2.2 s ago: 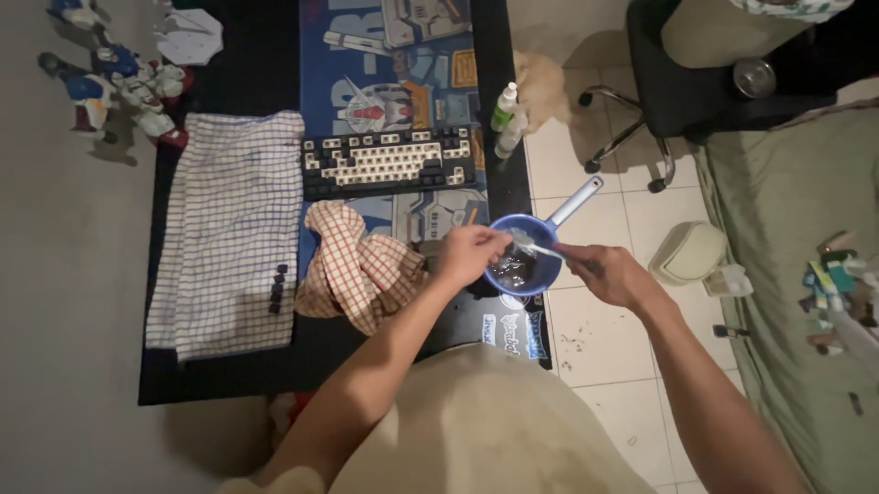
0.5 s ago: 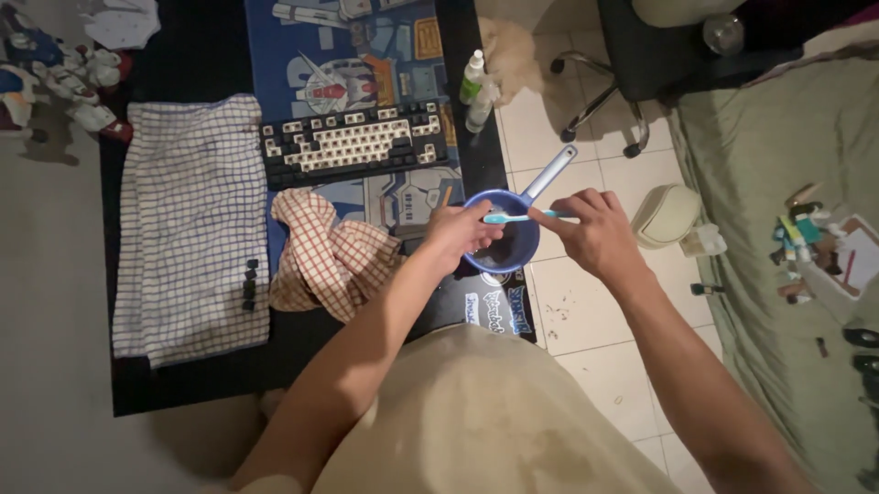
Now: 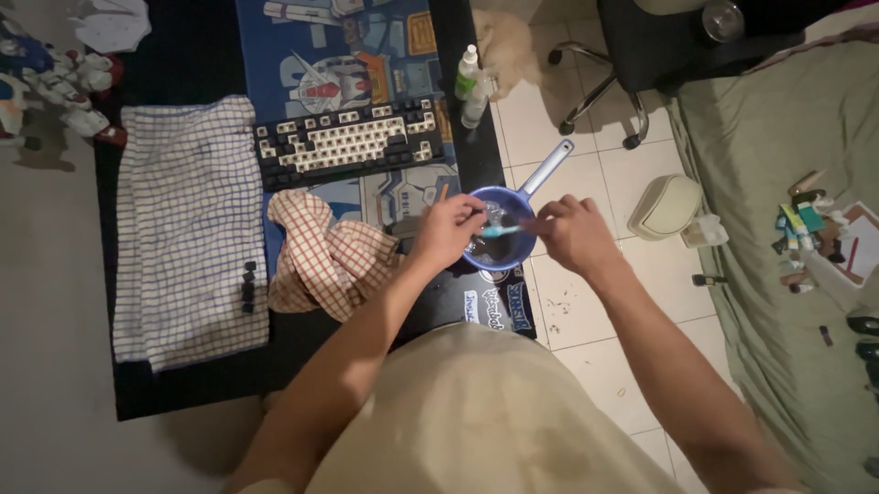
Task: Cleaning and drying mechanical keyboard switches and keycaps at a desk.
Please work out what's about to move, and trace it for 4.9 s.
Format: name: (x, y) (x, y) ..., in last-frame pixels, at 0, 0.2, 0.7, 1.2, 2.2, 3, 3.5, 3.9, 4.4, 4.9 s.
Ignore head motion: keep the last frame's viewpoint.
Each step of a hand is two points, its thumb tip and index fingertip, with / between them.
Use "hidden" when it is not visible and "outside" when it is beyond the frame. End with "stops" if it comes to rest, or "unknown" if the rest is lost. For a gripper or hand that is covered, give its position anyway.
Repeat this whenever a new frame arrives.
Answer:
light blue toothbrush: (510, 229) (513, 234) hidden hidden (481, 225) stops
red checkered cloth: (327, 258) (327, 258) (327, 258) (324, 259) (256, 299) (285, 274) (302, 285) (299, 265) (333, 267) (325, 255)
black keycap: (488, 217) (493, 217) (493, 219) (416, 215) hidden hidden hidden hidden hidden hidden
left hand: (483, 217)/(481, 206) (498, 228)/(493, 209) (484, 217)/(489, 213) (348, 238)/(304, 225) (262, 263)/(267, 245) (285, 227)/(295, 214) (309, 223)/(315, 210) (310, 202)/(317, 191) (333, 200)/(338, 195) (334, 197)/(337, 177)
right hand: (545, 232)/(523, 227) (517, 240)/(507, 204) (506, 229)/(506, 210) (425, 224)/(421, 205) (286, 262)/(277, 246) (334, 226)/(333, 216) (334, 224)/(327, 212) (348, 218)/(327, 194) (364, 193)/(350, 175) (342, 203)/(324, 181)

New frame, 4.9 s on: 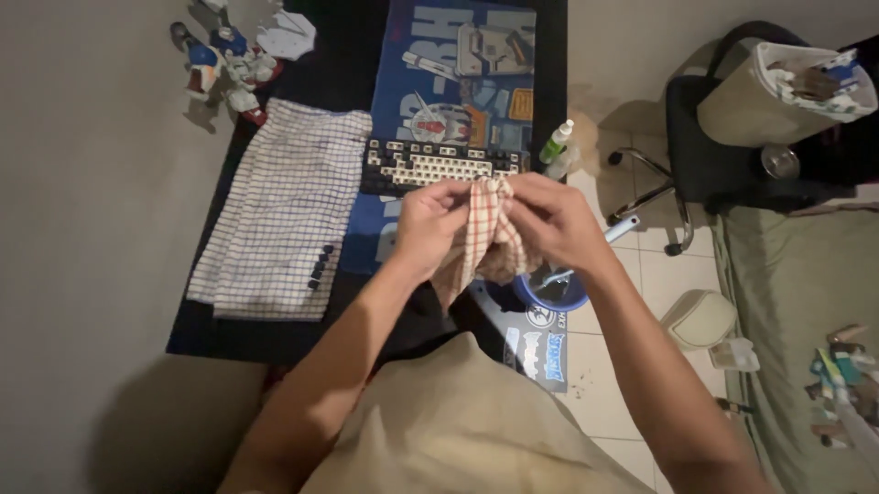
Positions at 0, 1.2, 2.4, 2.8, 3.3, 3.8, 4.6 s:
red checkered cloth: (483, 242) (464, 257) (406, 268) (397, 268) (382, 265) (396, 256) (392, 257)
black keycap: hidden hidden hidden hidden hidden (393, 205) (416, 150)
left hand: (478, 203)/(484, 189) (455, 220)/(462, 206) (371, 235)/(379, 228) (367, 235)/(376, 226) (366, 228)/(376, 214) (373, 227)/(379, 219) (361, 167)/(358, 153)
right hand: (504, 205)/(495, 186) (475, 228)/(466, 210) (402, 222)/(388, 216) (398, 231)/(390, 222) (364, 234)/(364, 203) (399, 218)/(398, 177) (418, 160)/(421, 149)

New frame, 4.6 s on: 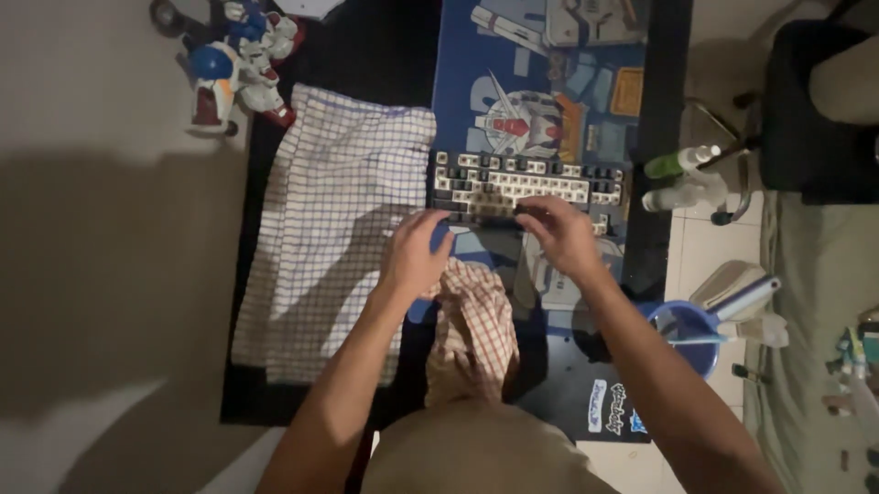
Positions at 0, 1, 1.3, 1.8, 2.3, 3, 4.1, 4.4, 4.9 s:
light blue toothbrush: (700, 340) (700, 340) (700, 340) (700, 340) (700, 340) (680, 336) hidden hidden hidden
black keycap: (519, 209) (482, 180) (479, 182) (481, 181) hidden hidden hidden hidden hidden
left hand: (451, 233)/(445, 211) (465, 223)/(456, 190) (464, 225)/(453, 192) (461, 230)/(451, 199) (487, 257)/(479, 223) (607, 325)/(603, 291) (649, 350)/(647, 315) (653, 356)/(650, 321) (647, 362)/(645, 328)
right hand: (520, 221)/(523, 204) (486, 193)/(486, 182) (488, 200)/(481, 188) (507, 198)/(492, 180) (621, 245)/(625, 219) (698, 337)/(686, 322) (718, 344)/(710, 331) (673, 346)/(651, 329) (651, 327)/(650, 324)

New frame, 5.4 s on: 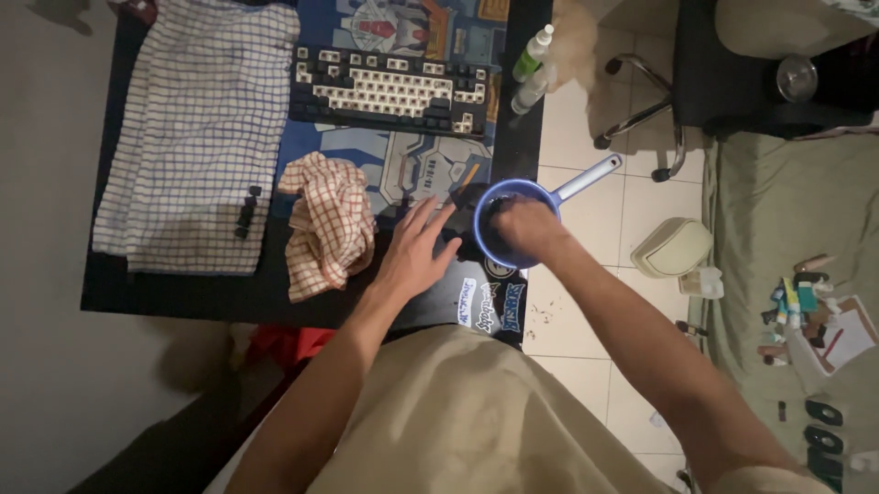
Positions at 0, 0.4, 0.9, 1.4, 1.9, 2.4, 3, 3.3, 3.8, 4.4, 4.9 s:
red checkered cloth: (328, 224) (328, 224) (328, 224) (328, 224) (328, 224) (332, 223) (313, 227) (314, 231) (312, 233) (321, 233) (323, 234)
black keycap: hidden (520, 213) (534, 219) (526, 220) (527, 205) (434, 208) (315, 207) (310, 210) hidden hidden hidden
left hand: (456, 242)/(450, 205) (499, 234)/(498, 207) (529, 232)/(529, 213) (519, 231)/(521, 212) (466, 205)/(470, 194) (328, 216)/(312, 195) (310, 232)/(313, 182) (301, 232)/(304, 177) (300, 203)/(305, 164) (308, 201)/(300, 175) (306, 188)/(314, 181)
right hand: (507, 228)/(505, 227) (528, 227)/(527, 182) (545, 224)/(564, 179) (532, 237)/(540, 201) (534, 216)/(533, 199) (438, 221)/(428, 197) (321, 221)/(313, 179) (318, 227)/(305, 190) (313, 214)/(303, 163) (324, 227)/(322, 199) (313, 216)/(306, 191)

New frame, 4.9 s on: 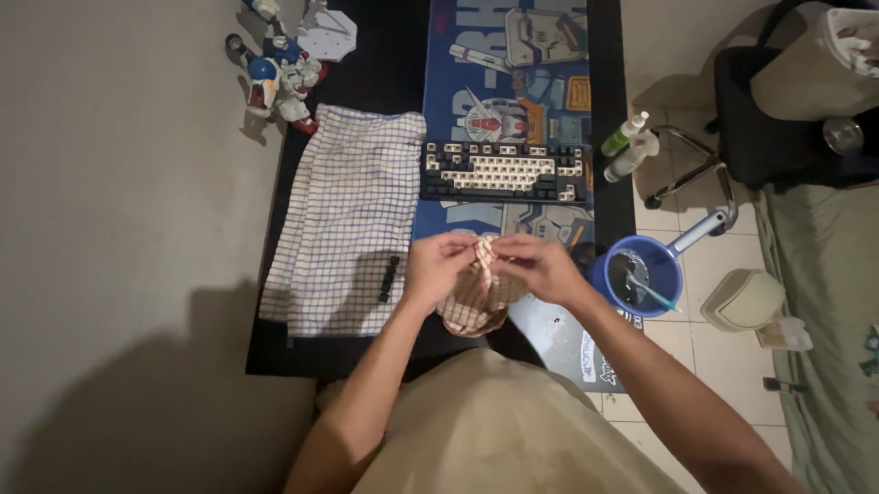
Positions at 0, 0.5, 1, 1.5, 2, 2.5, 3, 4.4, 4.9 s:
left hand: (475, 248)/(479, 242) (471, 242)/(475, 242) (486, 245)/(489, 243) (482, 253)/(488, 242) (498, 256)/(495, 240) (498, 249)/(495, 227) (495, 244)/(489, 241) (495, 242)/(504, 242) (491, 248)/(506, 244)
right hand: (495, 270)/(489, 249) (496, 263)/(488, 249) (498, 261)/(492, 236) (504, 258)/(500, 245) (509, 251)/(505, 251) (521, 239)/(506, 247) (511, 240)/(504, 239) (512, 247)/(507, 237) (507, 240)/(510, 232)

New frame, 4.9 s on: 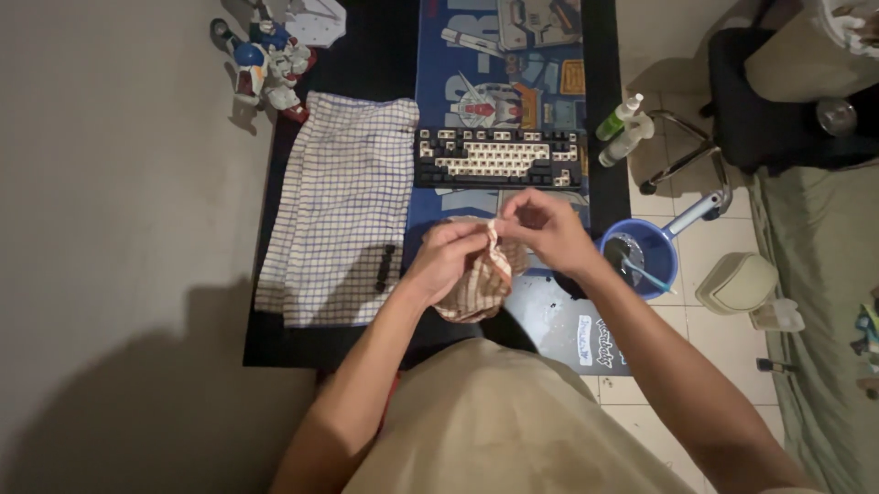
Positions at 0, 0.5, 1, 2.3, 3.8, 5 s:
red checkered cloth: (481, 272) (476, 268) (468, 256) stops
black keycap: hidden (489, 219) (469, 171) (441, 162) (444, 151) hidden
left hand: (485, 236)/(500, 232) (473, 221)/(487, 221) (423, 201)/(419, 194) (431, 181)/(434, 164) (425, 179)/(424, 163) (506, 208)/(497, 183)
right hand: (501, 228)/(504, 220) (496, 230)/(491, 211) (473, 179)/(467, 165) (446, 166)/(447, 159) (450, 170)/(447, 154) (575, 202)/(578, 177)

